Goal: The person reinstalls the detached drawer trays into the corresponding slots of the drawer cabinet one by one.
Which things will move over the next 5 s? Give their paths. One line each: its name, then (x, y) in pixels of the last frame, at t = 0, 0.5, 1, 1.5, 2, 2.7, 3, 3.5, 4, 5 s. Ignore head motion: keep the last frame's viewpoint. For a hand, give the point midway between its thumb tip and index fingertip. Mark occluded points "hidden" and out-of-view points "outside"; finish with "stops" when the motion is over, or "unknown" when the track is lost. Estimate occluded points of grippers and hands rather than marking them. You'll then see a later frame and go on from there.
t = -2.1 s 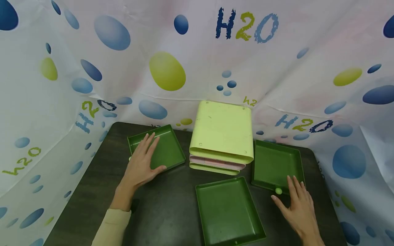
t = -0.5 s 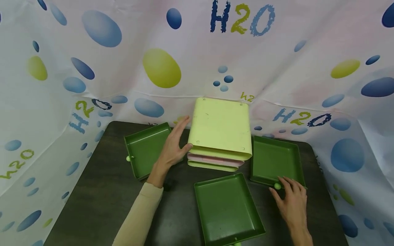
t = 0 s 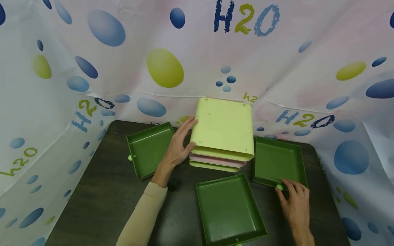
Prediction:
right hand: (279, 186) (279, 186) (278, 186) (282, 186) (287, 184) (287, 187) (299, 186) (302, 187) (300, 187) (307, 189)

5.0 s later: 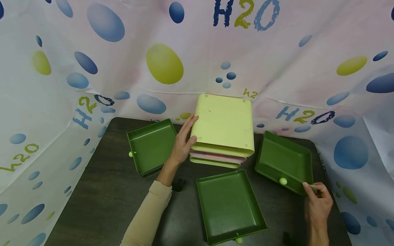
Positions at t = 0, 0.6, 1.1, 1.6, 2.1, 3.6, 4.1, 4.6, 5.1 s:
green drawer tray with round knob: (284, 162) (287, 162) (287, 169) (285, 172) (284, 178) hidden (275, 201) (261, 198) (243, 194)
right hand: (307, 185) (311, 190) (312, 198) (312, 204) (312, 213) unknown

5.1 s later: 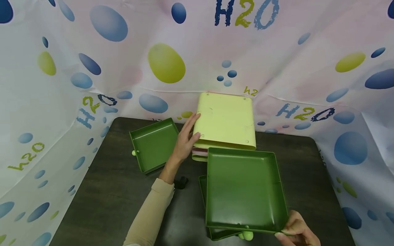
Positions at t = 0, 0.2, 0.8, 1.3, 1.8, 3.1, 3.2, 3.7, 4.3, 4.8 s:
green drawer tray with round knob: (244, 190) (240, 189) (228, 188) (226, 183) (225, 180) (221, 169) stops
right hand: (279, 231) (274, 231) (261, 228) (257, 225) (253, 220) (244, 202) (243, 202) (249, 192) (246, 191) (244, 190)

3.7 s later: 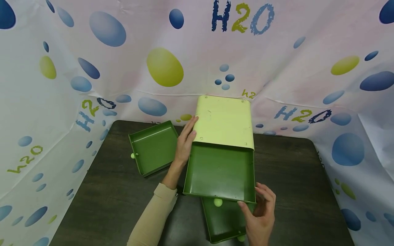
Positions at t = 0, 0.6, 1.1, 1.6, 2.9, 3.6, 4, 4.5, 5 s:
green drawer tray with round knob: (221, 170) (220, 170) (221, 171) (221, 168) (221, 162) (221, 160) stops
right hand: (246, 194) (244, 193) (243, 191) (244, 187) (242, 171) (242, 166) (243, 165) (243, 164) (243, 160)

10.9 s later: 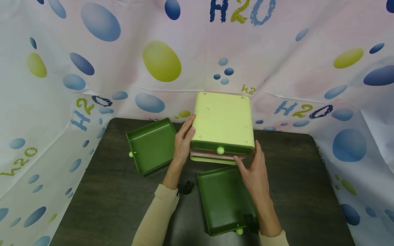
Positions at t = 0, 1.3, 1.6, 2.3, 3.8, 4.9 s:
right hand: (247, 149) (251, 158) (251, 160) (252, 166) (250, 179) (245, 187)

